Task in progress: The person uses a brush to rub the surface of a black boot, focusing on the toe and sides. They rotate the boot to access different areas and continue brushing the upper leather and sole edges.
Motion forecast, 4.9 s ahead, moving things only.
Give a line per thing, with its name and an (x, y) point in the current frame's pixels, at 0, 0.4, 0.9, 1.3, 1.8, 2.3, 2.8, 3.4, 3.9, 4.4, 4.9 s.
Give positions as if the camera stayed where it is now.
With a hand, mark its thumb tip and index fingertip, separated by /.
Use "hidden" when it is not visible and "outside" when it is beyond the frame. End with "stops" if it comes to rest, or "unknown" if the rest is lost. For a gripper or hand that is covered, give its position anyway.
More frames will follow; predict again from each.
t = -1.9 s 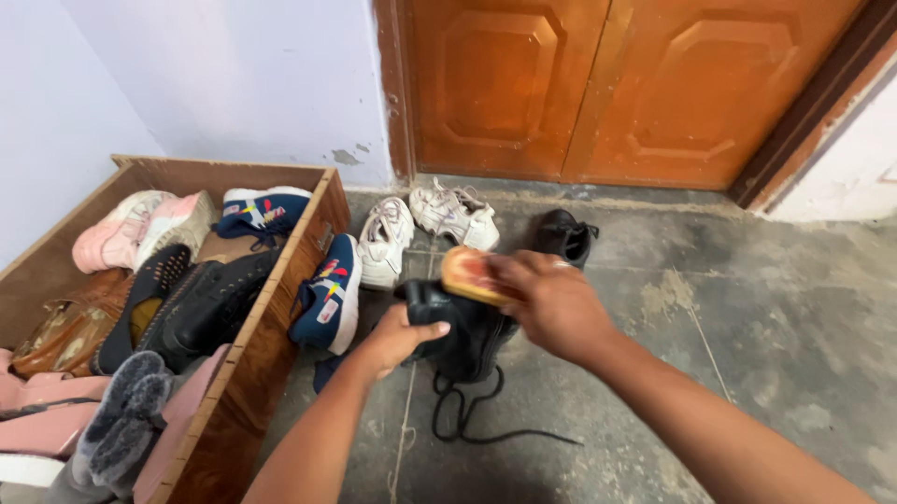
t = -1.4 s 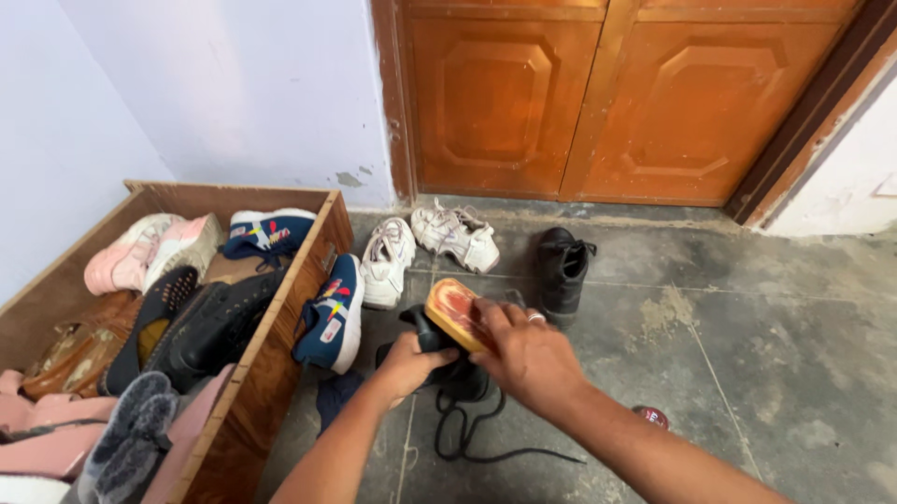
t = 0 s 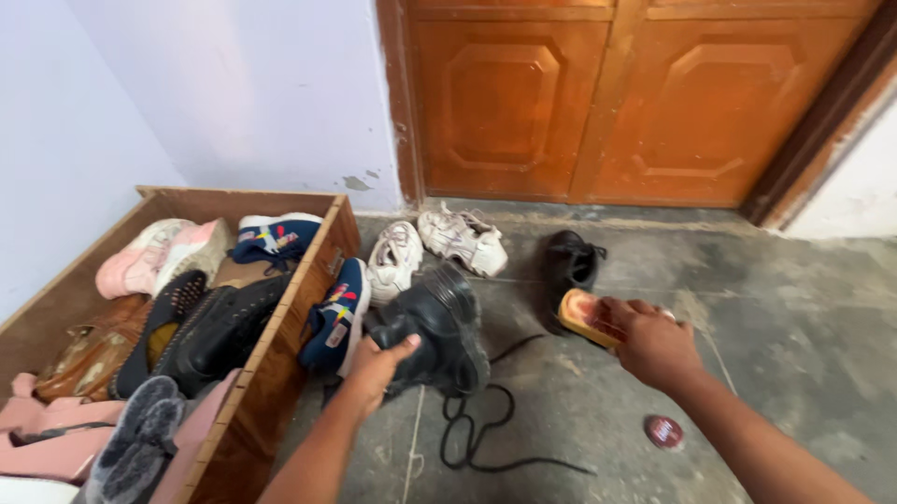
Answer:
black leather boot without laces: (435, 336) (470, 364) (466, 388) (475, 369) (460, 370) (457, 365) (466, 374) (456, 361) (413, 349) (419, 346) (426, 333)
wooden shoe brush: (597, 321) (479, 302) (449, 351) (559, 318) (591, 327) (560, 309) (441, 310) (455, 291) (445, 306) (466, 275) (550, 312)
left hand: (418, 335)/(419, 324) (461, 373)/(463, 359) (455, 363)/(462, 347) (462, 380)/(464, 367) (444, 386)/(447, 367) (441, 380)/(441, 370) (453, 371)/(440, 347) (455, 364)/(454, 355) (399, 357)/(398, 347) (403, 363)/(403, 356) (415, 338)/(410, 332)
right hand: (604, 335)/(584, 295) (512, 334)/(497, 280) (489, 370)/(449, 320) (567, 342)/(541, 288) (585, 337)/(555, 290) (563, 325)/(542, 283) (463, 331)/(441, 282) (473, 325)/(462, 272) (469, 340)/(445, 289) (471, 322)/(487, 245) (558, 344)/(551, 293)

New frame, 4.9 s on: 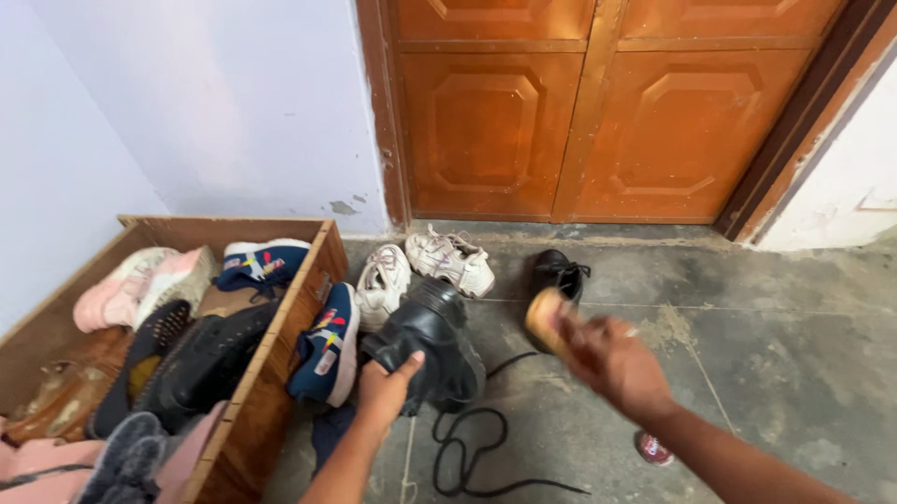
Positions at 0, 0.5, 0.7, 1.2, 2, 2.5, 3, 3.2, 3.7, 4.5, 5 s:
black leather boot without laces: (432, 346) (447, 328) (448, 328) (436, 306) (430, 318) (440, 306) (453, 312) (422, 307) (410, 310) (437, 301) (441, 309)
wooden shoe brush: (555, 325) (491, 348) (502, 373) (480, 327) (473, 306) (501, 295) (512, 270) (492, 348) (498, 345) (487, 279) (528, 286)
left hand: (420, 350)/(415, 344) (424, 316)/(426, 326) (422, 310)/(432, 316) (408, 284)/(428, 288) (390, 284)/(408, 290) (386, 265)/(405, 286) (397, 270)/(415, 292) (385, 275)/(404, 289) (358, 270)/(378, 280) (385, 229)/(404, 263) (403, 236)/(425, 268)
right hand: (564, 357)/(557, 305) (509, 389)/(503, 320) (512, 404)/(500, 340) (482, 366)/(488, 299) (478, 352)/(486, 287) (504, 338)/(518, 275) (508, 301)/(525, 244) (490, 380)/(493, 316) (512, 385)/(500, 332) (506, 315)/(514, 255) (554, 308)/(544, 270)

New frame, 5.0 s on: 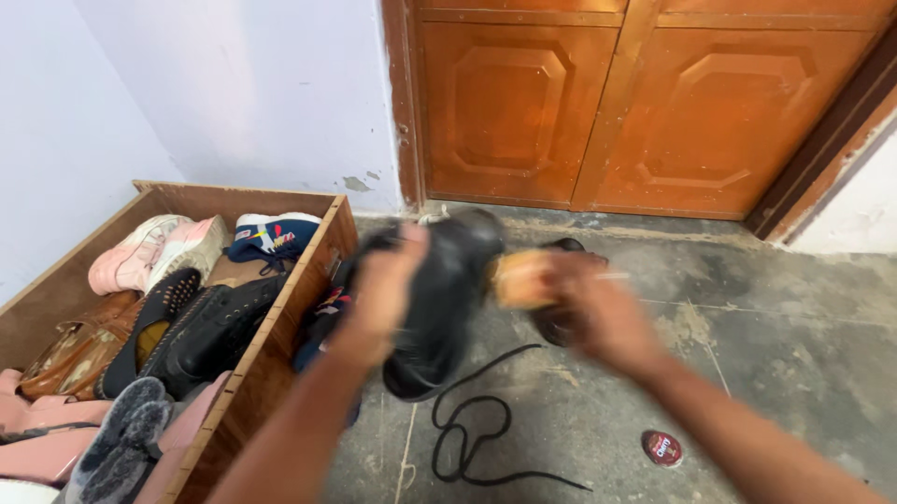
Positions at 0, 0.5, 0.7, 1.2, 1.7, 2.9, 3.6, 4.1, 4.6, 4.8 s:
black leather boot without laces: (437, 301) (436, 303) (420, 277) (412, 263) (438, 283) (438, 392) (427, 406) (465, 335) (478, 427) (477, 416)
wooden shoe brush: (530, 280) (513, 285) (436, 345) (414, 318) (429, 307) (500, 328) (516, 351) (498, 362) (515, 367) (515, 368)
left hand: (400, 223)/(423, 257) (387, 230)/(418, 257) (374, 229)/(411, 236) (348, 243)/(393, 247) (361, 245)/(429, 255) (433, 383)/(416, 352) (416, 358)/(413, 366) (415, 322)/(422, 316) (436, 385)/(455, 400) (454, 356)/(458, 374)
right hand: (556, 304)/(547, 263) (539, 299)/(528, 270) (492, 349)/(454, 317) (477, 342)/(433, 302) (467, 345)/(454, 275) (521, 364)/(512, 298) (534, 387)/(527, 321) (512, 400)/(511, 333) (525, 396)/(527, 335) (527, 399)/(527, 338)

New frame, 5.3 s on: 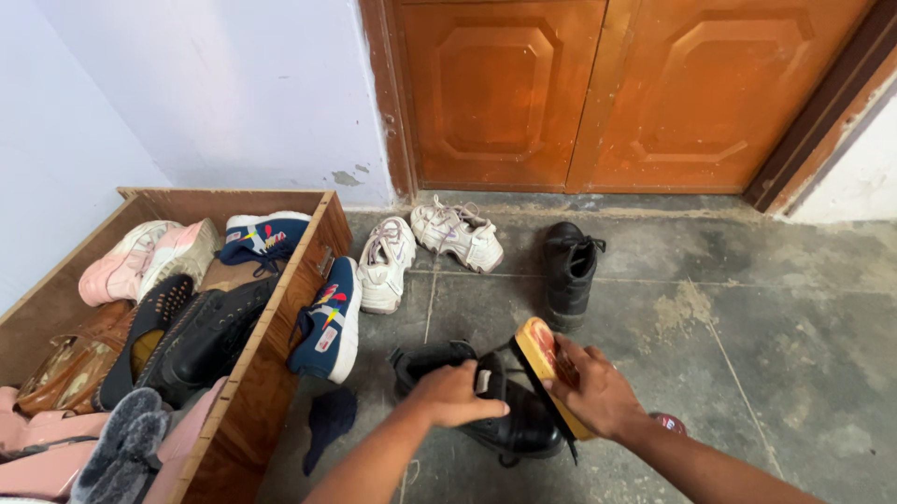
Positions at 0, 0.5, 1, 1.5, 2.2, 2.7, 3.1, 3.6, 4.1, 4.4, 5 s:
black leather boot without laces: (484, 400) (481, 377) (460, 379) (453, 397) (456, 353) (463, 373) (491, 438) (513, 415) (508, 390) (507, 389) (516, 260)
wooden shoe brush: (548, 375) (534, 340) (533, 368) (531, 366) (498, 338) (523, 357) (544, 357) (564, 347) (594, 366) (597, 380) (567, 315)
left hand: (501, 410)/(470, 376) (439, 335)/(445, 345) (403, 352)/(415, 350) (434, 403)/(441, 359) (442, 333)/(451, 335) (441, 350)/(445, 351) (517, 383)/(505, 409) (479, 393)/(497, 389) (489, 321)/(483, 349) (503, 358)/(506, 363) (468, 338)/(494, 298)
right hand: (548, 385)/(563, 334) (557, 373)/(536, 310) (549, 389)/(528, 338) (549, 390)/(537, 339) (521, 365)/(506, 317) (517, 349)/(530, 333) (540, 348)/(557, 333) (563, 336)/(572, 322) (590, 359)/(603, 336) (597, 369)/(605, 352) (575, 316)/(574, 288)

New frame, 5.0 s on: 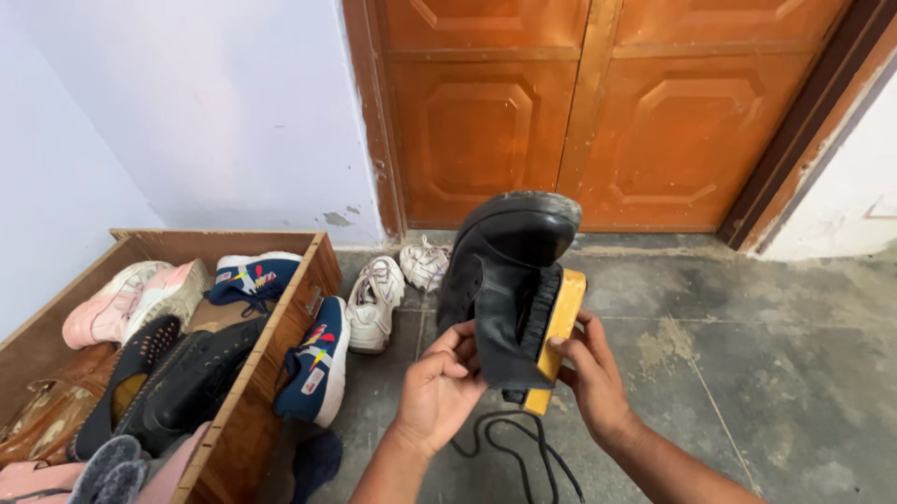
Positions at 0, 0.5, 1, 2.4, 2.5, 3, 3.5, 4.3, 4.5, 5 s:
black leather boot without laces: (502, 287) (474, 345) (409, 284) (375, 162) (389, 155) (403, 191) (407, 166) (435, 197) (434, 201) (440, 226)
wooden shoe brush: (552, 339) (512, 361) (482, 364) (451, 257) (485, 240) (499, 214) (470, 198) (500, 213) (510, 200) (486, 200)
left hand: (457, 362)/(481, 323) (466, 367)/(468, 350) (419, 346)/(412, 300) (354, 210)/(396, 187) (369, 190)/(397, 173) (363, 198)/(390, 186) (370, 189)/(410, 174) (442, 244)/(435, 198) (438, 255)/(442, 207) (434, 251)/(439, 213)
right hand: (559, 341)/(559, 312) (510, 348)/(510, 328) (474, 365)/(484, 323) (471, 294)/(459, 201) (484, 267)/(489, 174) (495, 232)/(516, 142) (471, 249)/(494, 136) (490, 253)/(517, 157) (507, 245)/(513, 161) (487, 257)/(495, 165)

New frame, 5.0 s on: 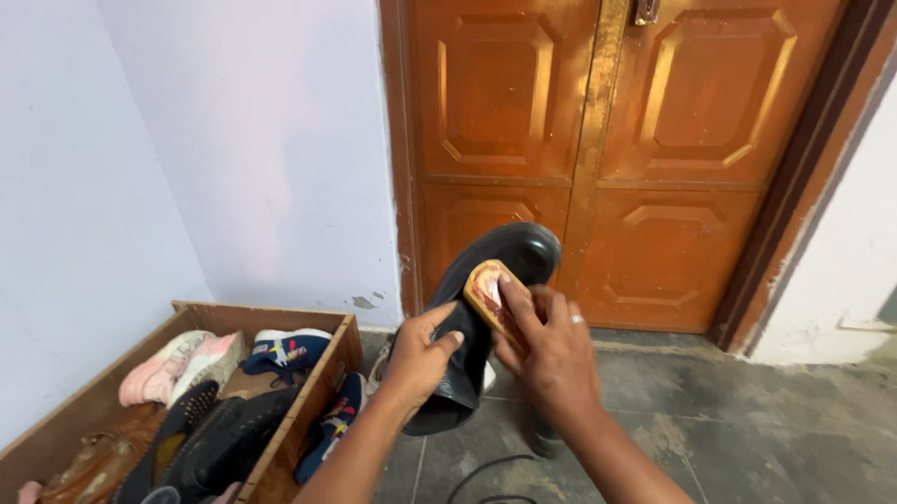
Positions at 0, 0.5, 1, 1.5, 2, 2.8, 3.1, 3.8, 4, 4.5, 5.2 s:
black leather boot without laces: (465, 319) (479, 318) (471, 310) (477, 305) (494, 302) (472, 312) (466, 325) (465, 356) (460, 418) (450, 498) (451, 492)
wooden shoe brush: (499, 304) (465, 348) (495, 318) (485, 333) (447, 362) (463, 341) (505, 306) (523, 342) (536, 353) (526, 382) (512, 355)
left hand: (461, 337)/(464, 309) (419, 295)/(456, 309) (383, 284)/(460, 297) (430, 295)/(455, 297) (416, 310)/(446, 310) (392, 277)/(460, 303) (436, 311)/(458, 310) (419, 315)/(450, 326) (428, 370)/(441, 379) (438, 413)/(437, 428) (429, 339)/(427, 344)
right hand: (499, 342)/(505, 282) (482, 374)/(476, 311) (483, 354)/(491, 295) (484, 346)/(494, 296) (457, 394)/(463, 329) (467, 363)/(479, 305) (499, 331)/(514, 281) (515, 346)/(533, 302) (527, 342)/(545, 308) (516, 370)/(530, 336) (512, 345)/(521, 318)

